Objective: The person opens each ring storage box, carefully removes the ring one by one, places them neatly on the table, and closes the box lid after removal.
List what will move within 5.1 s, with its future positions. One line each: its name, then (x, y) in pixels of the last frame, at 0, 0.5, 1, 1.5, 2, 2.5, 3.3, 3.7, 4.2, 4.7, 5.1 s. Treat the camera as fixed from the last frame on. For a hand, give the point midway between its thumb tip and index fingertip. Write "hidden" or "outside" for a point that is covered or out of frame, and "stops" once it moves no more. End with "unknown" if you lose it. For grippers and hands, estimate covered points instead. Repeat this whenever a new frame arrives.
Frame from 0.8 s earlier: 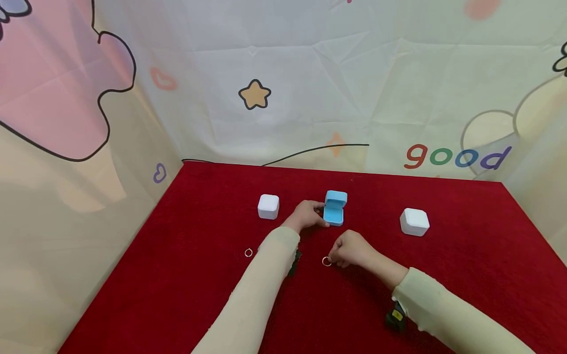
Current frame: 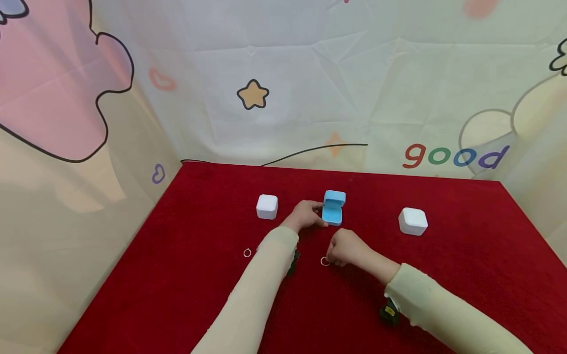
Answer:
right hand: (328, 254) (329, 255) (330, 250) (335, 233) (342, 210) (347, 198) (343, 194) (340, 194) stops

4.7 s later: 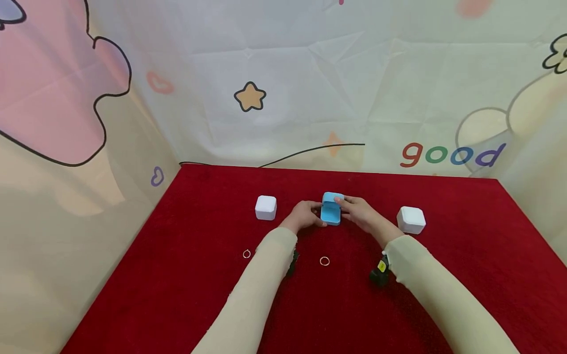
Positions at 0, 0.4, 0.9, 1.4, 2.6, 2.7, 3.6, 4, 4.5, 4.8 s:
right hand: (337, 196) (336, 197) (336, 199) (335, 203) stops

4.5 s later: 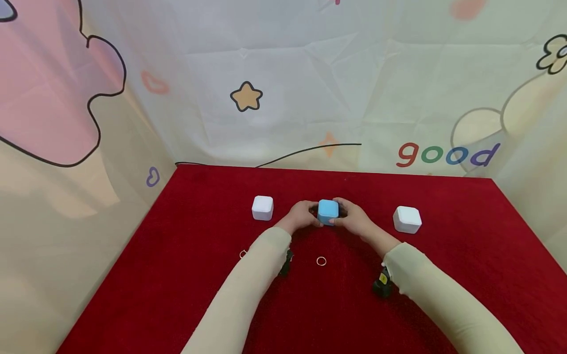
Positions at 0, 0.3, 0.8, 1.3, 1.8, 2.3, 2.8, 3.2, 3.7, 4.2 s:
left hand: (322, 211) (323, 211) (319, 209) (317, 204) (324, 203) (334, 203) (349, 205) (361, 206) (374, 208) (382, 208)
right hand: (331, 208) (332, 207) (339, 207) (348, 206) (358, 205) (368, 204) (379, 200) (392, 199) (401, 199) (407, 200)

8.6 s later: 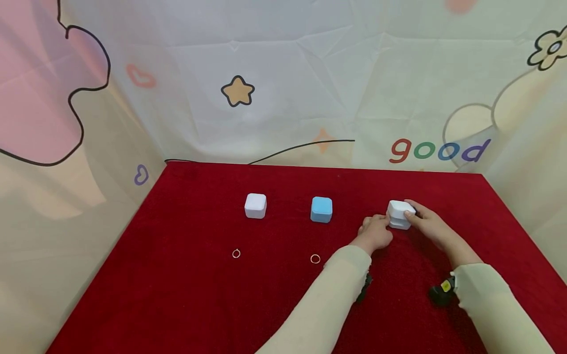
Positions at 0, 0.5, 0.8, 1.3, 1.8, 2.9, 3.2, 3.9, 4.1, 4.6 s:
right hand: (400, 204) (400, 203) (400, 202) (400, 201) (401, 201) (403, 197) (404, 196) (407, 198) (411, 201) (403, 210)

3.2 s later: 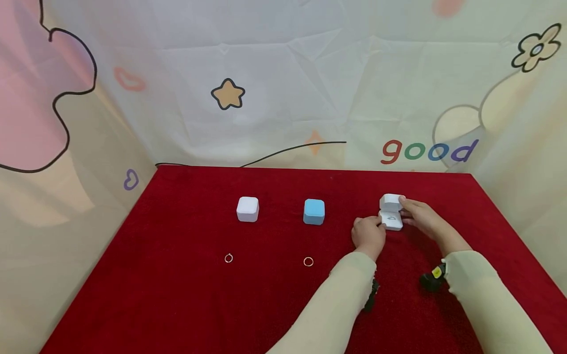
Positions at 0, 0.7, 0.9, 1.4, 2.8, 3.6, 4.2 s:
right hand: (395, 197) (399, 199) (402, 202) (394, 210) (389, 217) stops

